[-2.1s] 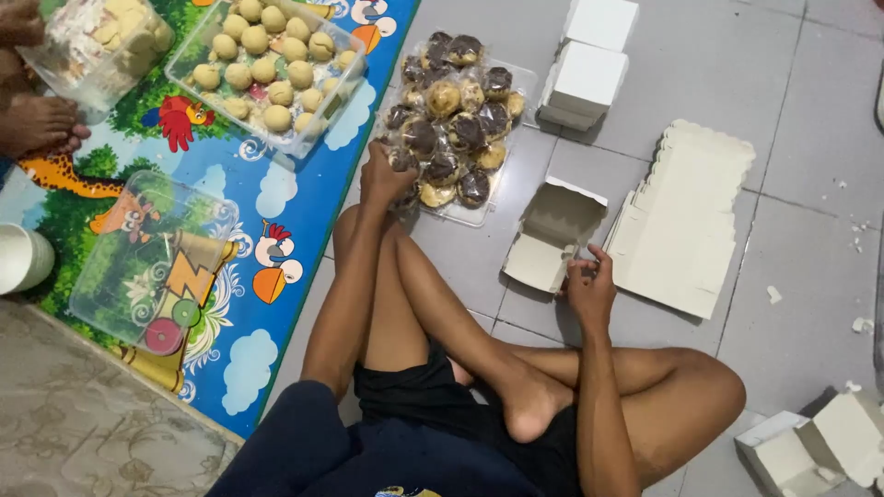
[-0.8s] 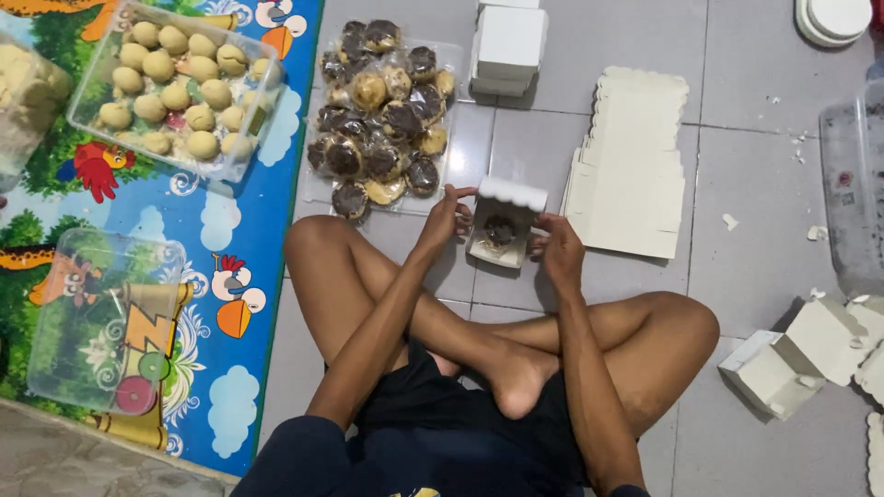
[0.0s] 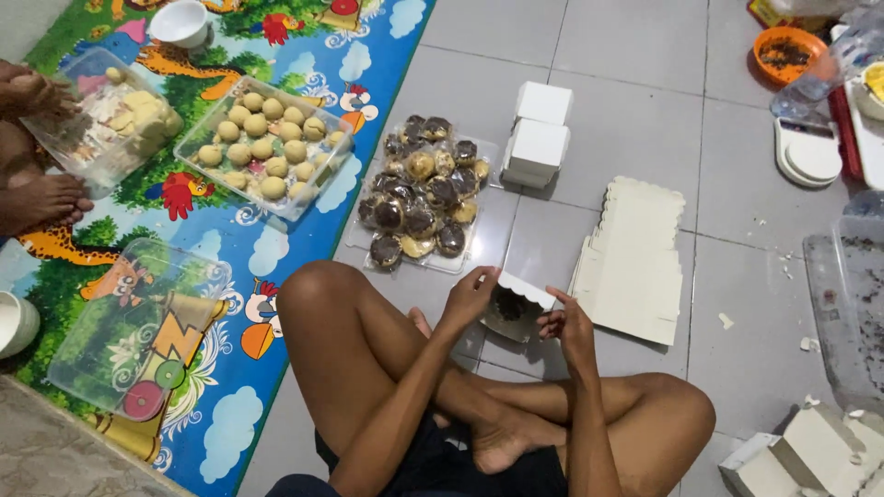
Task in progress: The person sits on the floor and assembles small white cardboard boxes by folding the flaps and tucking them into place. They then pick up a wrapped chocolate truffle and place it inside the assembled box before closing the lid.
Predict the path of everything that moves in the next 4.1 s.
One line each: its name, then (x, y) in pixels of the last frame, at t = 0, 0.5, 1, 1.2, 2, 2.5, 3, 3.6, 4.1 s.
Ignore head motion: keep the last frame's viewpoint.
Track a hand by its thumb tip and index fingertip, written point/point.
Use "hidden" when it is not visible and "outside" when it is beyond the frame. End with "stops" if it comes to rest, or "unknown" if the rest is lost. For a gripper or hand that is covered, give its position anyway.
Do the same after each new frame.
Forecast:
small white cardboard box: (518, 306) (526, 310) (513, 309) (509, 305) (507, 286) (512, 286) stops
left hand: (499, 270)/(499, 272) (504, 275)/(479, 285) (492, 309)/(493, 314) (488, 304)/(481, 307) (488, 293)/(477, 286) (488, 293)/(487, 283) (491, 292)/(489, 281) (487, 299)/(483, 271) (492, 302)/(485, 270)
right hand: (574, 297)/(548, 291) (561, 301)/(544, 303) (533, 321)/(542, 318) (530, 316)/(533, 313) (525, 298)/(532, 294) (526, 297)/(537, 294) (532, 299)/(532, 299) (530, 298)/(542, 290) (529, 303)/(531, 291)

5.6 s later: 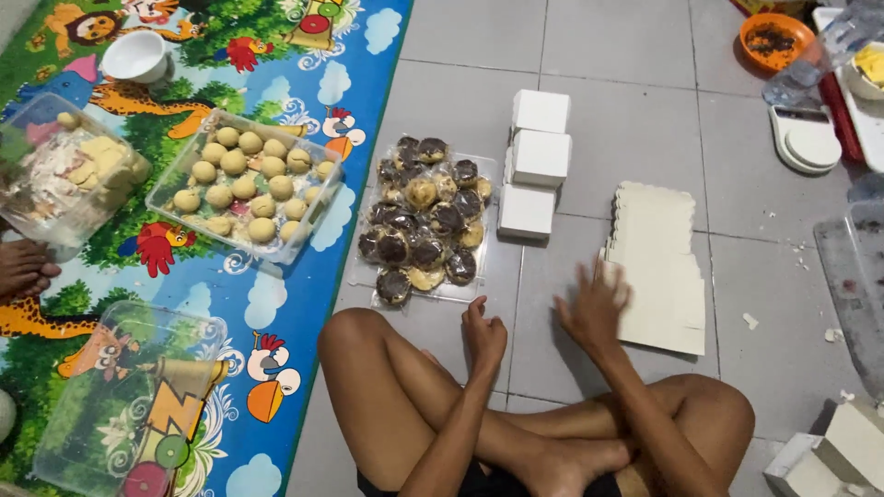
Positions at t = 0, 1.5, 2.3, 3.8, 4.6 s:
white foldable cardboard box blank: (656, 268) (655, 267) (660, 276) (681, 278) (577, 307)
left hand: (495, 321)/(484, 300) (504, 317)/(512, 309) (595, 352)/(596, 328) (603, 372)/(609, 342) (496, 304)/(546, 308)
right hand: (558, 299)/(582, 265) (650, 330)/(653, 331) (607, 354)/(621, 318) (699, 320)/(696, 338) (540, 367)/(530, 355)

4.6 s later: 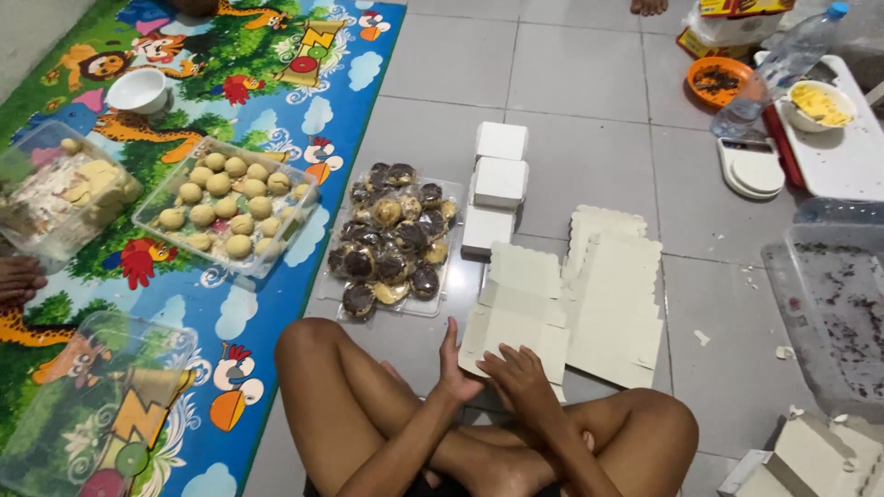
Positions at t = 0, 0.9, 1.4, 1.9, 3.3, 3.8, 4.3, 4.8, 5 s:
white foldable cardboard box blank: (518, 315) (490, 307) (495, 309) (497, 304) stops
left hand: (451, 316)/(500, 321) (441, 342)/(439, 327) (449, 338)/(441, 327) (488, 354)/(462, 320) (498, 365)/(498, 348) (491, 357)/(492, 355) (505, 366)/(501, 354) (492, 358)/(493, 358) (500, 358)/(498, 357)
right hand: (493, 377)/(481, 364) (505, 374)/(509, 363) (537, 360)/(544, 350) (505, 369)/(517, 352) (514, 357)/(520, 332) (521, 351)/(522, 361) (511, 353)/(504, 364) stops

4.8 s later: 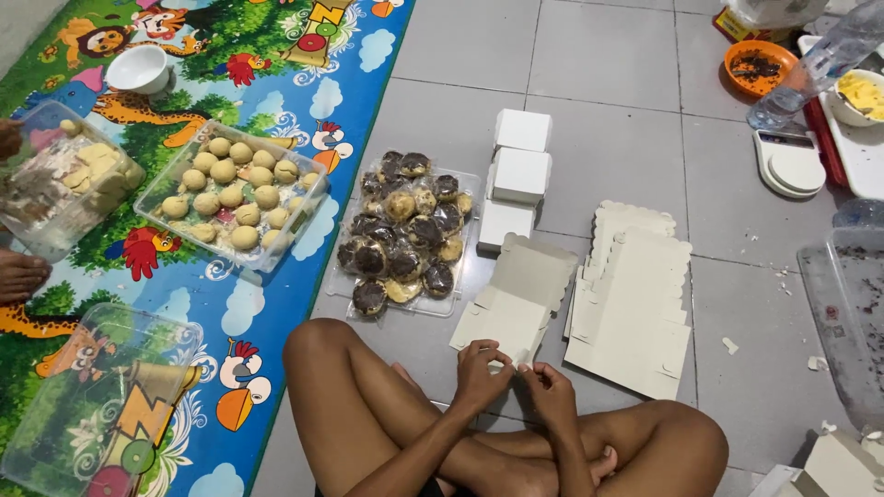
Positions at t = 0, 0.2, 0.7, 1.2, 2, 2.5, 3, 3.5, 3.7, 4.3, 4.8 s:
white foldable cardboard box blank: (517, 304) (517, 304) (518, 303) (519, 307) (517, 311) (504, 312) (492, 359) (460, 333) (456, 334) (466, 349) (472, 352)
left hand: (510, 365)/(510, 365) (518, 366)/(516, 364) (516, 367)/(516, 365) (518, 370)/(516, 370) (508, 377)/(511, 375) (509, 374)/(510, 374) (523, 415)/(527, 411) (486, 336)/(492, 330) (493, 338)/(498, 333) (513, 355)/(519, 346) (520, 357)/(521, 349)
right hand: (521, 365)/(519, 376) (524, 365)/(521, 371) (525, 365)/(520, 374) (521, 368)/(521, 380) (511, 374)/(528, 375) (526, 375)/(531, 355) (568, 379)/(554, 363) (520, 376)/(534, 360) (519, 356)/(520, 352) stops

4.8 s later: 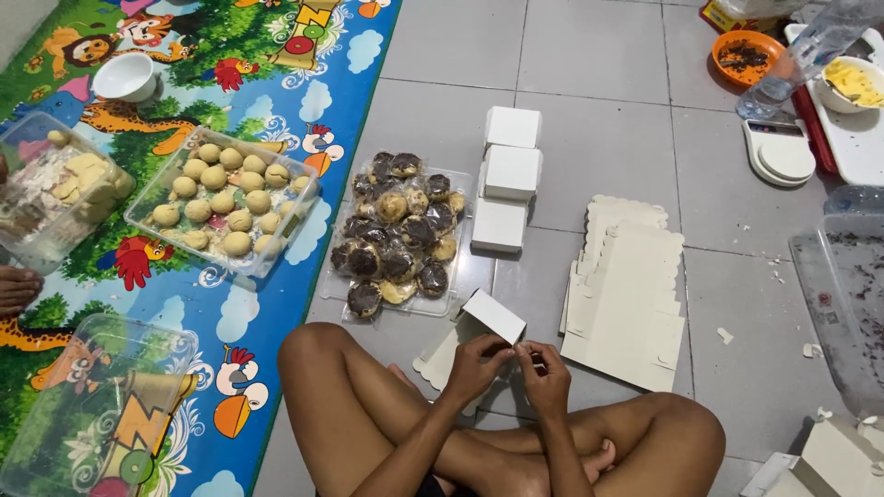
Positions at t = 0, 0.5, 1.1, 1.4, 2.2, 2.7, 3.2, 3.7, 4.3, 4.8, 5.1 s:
white foldable cardboard box blank: (467, 348) (464, 355) (466, 354) (465, 352) (481, 351) (478, 351) (477, 351) (550, 378) (518, 344) (511, 343) (508, 343)
left hand: (514, 351)/(515, 344) (512, 354)/(511, 343) (514, 356)/(513, 347) (508, 349)/(506, 350) (510, 354)/(514, 345) (514, 358)/(520, 355) (530, 376)/(533, 351) (559, 435)/(560, 445) (479, 334)/(474, 317) (474, 339)/(484, 322) (479, 326)/(484, 322)
right hand: (520, 350)/(520, 346) (518, 355)/(521, 345) (518, 353)/(517, 352) (517, 350)/(519, 351) (517, 353)/(518, 350) (503, 373)/(534, 327) (529, 355)/(529, 345) (612, 342)/(562, 325) (543, 354)/(537, 334) (540, 348)/(557, 328) (537, 354)/(535, 332)

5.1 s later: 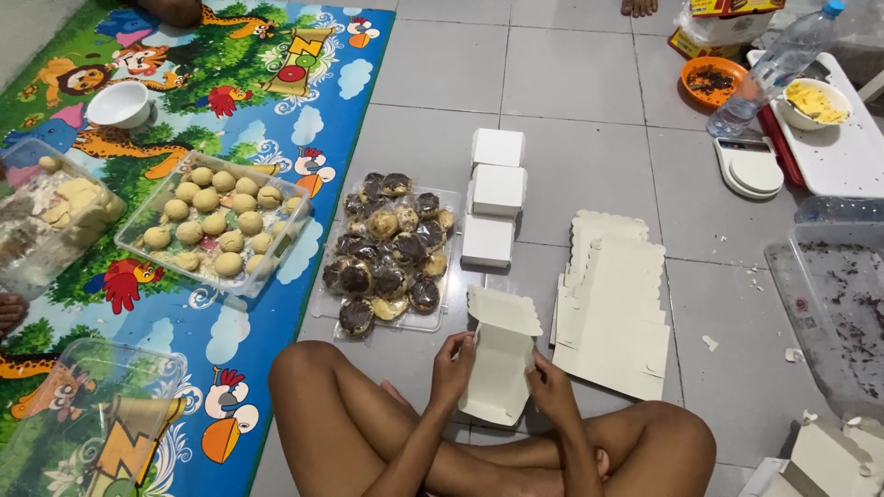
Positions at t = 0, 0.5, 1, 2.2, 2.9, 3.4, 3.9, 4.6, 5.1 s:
white foldable cardboard box blank: (499, 355) (506, 351) (503, 337) (472, 335) (477, 340) (479, 344) (486, 351) (475, 347) (474, 352)
left hand: (469, 338)/(475, 334) (468, 339)/(475, 344) (513, 376)/(518, 361) (489, 356)/(489, 350) (498, 358)/(498, 359) (497, 358)/(498, 359) (506, 366)/(502, 365) (496, 357)/(489, 360) (486, 362)/(489, 364)
right hand: (528, 366)/(526, 344) (536, 369)/(527, 368) (527, 370)/(521, 364) (496, 358)/(492, 358) (504, 357)/(507, 371) (504, 359)/(504, 373) (507, 364)/(507, 380) (500, 367)/(501, 367) (502, 368)/(504, 365)

